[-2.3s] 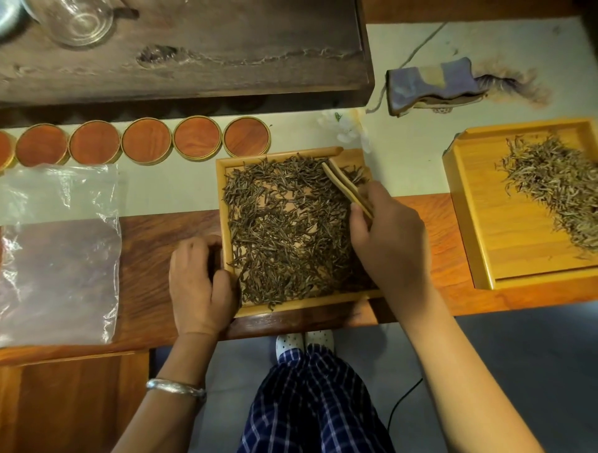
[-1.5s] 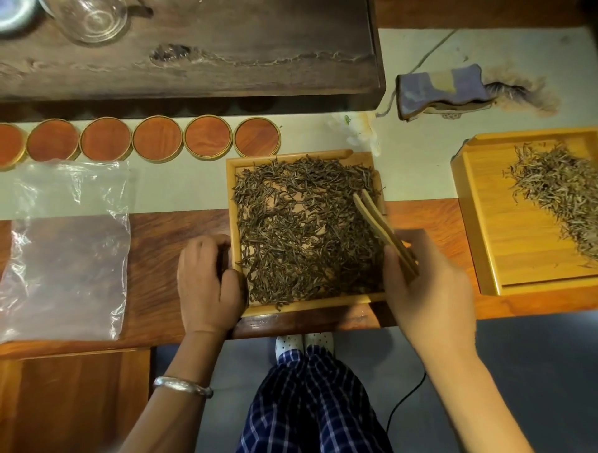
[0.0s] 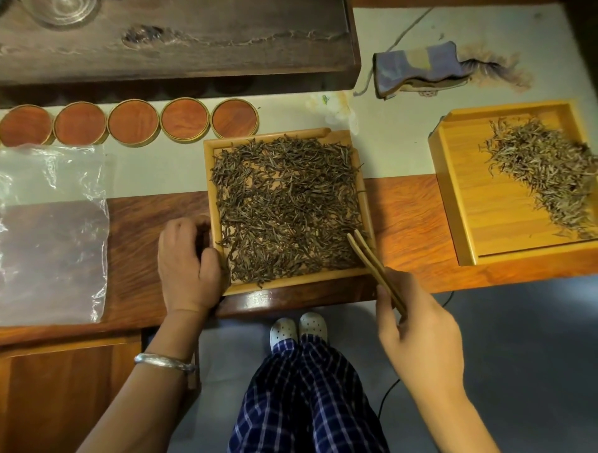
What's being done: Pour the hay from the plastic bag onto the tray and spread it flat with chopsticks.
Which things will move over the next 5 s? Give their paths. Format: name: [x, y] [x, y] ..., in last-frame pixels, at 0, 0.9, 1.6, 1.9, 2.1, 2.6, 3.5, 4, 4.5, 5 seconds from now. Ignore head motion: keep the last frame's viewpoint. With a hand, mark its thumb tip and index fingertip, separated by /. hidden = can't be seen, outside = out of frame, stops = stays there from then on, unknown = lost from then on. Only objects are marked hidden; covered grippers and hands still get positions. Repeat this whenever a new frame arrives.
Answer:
bamboo tongs (chopsticks): [377, 271] [343, 230] [301, 218] [284, 212] [276, 210] [239, 173] [266, 209] [322, 209] [339, 201] [354, 205]
right hand: [381, 295]/[383, 280] [350, 245]/[353, 242] [310, 231]/[310, 231] [296, 227]/[293, 224] [288, 224]/[287, 221] [246, 181]/[249, 170] [275, 221]/[273, 213] [331, 223]/[333, 224] [345, 215]/[348, 213] [360, 220]/[365, 212]

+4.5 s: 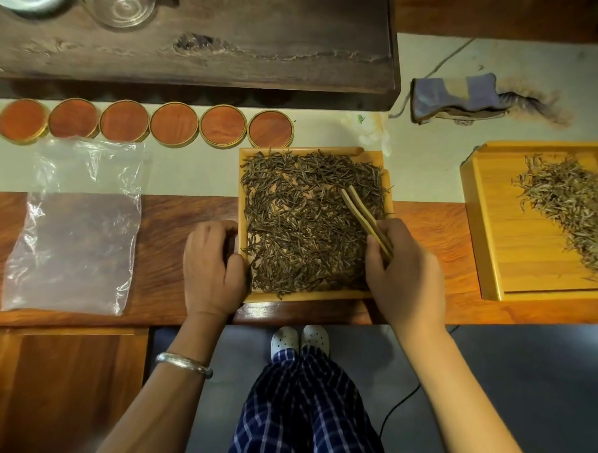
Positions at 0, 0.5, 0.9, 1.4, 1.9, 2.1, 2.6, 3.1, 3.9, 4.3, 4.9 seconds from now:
bamboo tongs (chopsticks): [368, 222] [384, 228] [374, 224] [356, 194] [372, 196] [357, 235] [368, 253] [425, 226] [400, 230] [391, 224] [388, 229]
right hand: [373, 237]/[376, 234] [388, 243]/[394, 236] [380, 238]/[385, 235] [361, 206]/[364, 205] [378, 211]/[381, 208] [366, 250]/[366, 249] [371, 267]/[373, 260] [426, 234]/[432, 231] [403, 245]/[410, 243] [395, 239]/[402, 240] [387, 242]/[394, 236]

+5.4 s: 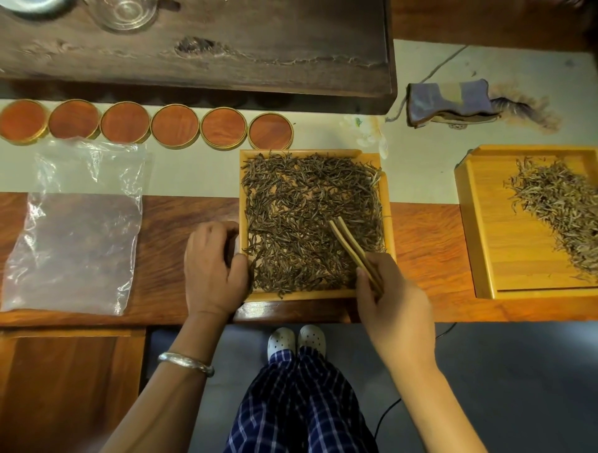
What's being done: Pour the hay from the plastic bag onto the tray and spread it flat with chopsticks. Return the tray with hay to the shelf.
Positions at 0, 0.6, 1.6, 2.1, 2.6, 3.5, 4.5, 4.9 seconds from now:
square wooden tray: [316, 224] [316, 224] [316, 224] [300, 227] [153, 238] hidden hidden hidden
bamboo tongs (chopsticks): [357, 254] [390, 123] [349, 69] [349, 69] [349, 69] hidden hidden hidden
dark hay strands: [313, 223] [314, 224] [314, 224] [300, 225] [156, 236] hidden hidden hidden
left hand: [238, 250]/[234, 238] [240, 250]/[237, 239] [243, 246]/[238, 225] [225, 249]/[232, 217] [7, 296]/[14, 239] unknown
right hand: [362, 270]/[363, 262] [393, 142]/[401, 148] [411, 241]/[406, 233] [381, 230]/[367, 223] [302, 208]/[270, 229] unknown

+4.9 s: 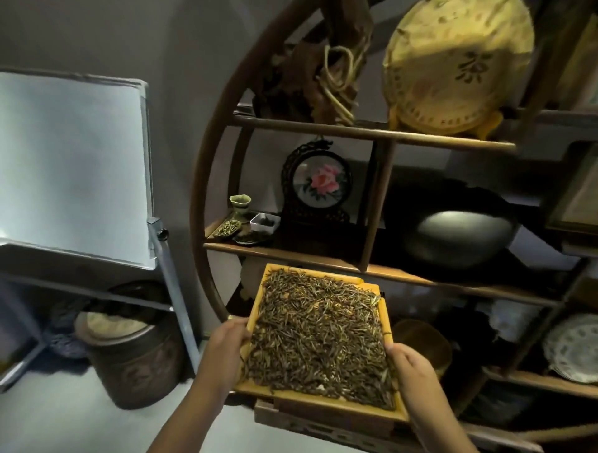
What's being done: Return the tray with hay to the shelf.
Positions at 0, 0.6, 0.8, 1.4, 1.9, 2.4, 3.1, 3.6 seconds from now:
square wooden tray: [320, 338] [307, 264] [304, 258] [306, 257] [305, 254] [305, 250] [311, 236] [312, 237]
dark hay strands: [320, 337] [307, 263] [304, 258] [306, 257] [304, 254] [305, 250] [311, 236] [311, 236]
left hand: [241, 326]/[262, 325] [261, 257]/[271, 262] [263, 252]/[271, 255] [266, 255]/[268, 260] [265, 257]/[267, 255] [275, 274]/[269, 256] [284, 254]/[278, 248] [284, 253]/[277, 248]
right hand: [386, 340]/[368, 350] [345, 265]/[335, 272] [340, 262]/[330, 266] [340, 261]/[332, 270] [345, 261]/[332, 268] [327, 287]/[338, 262] [336, 267]/[344, 259] [335, 269]/[348, 257]

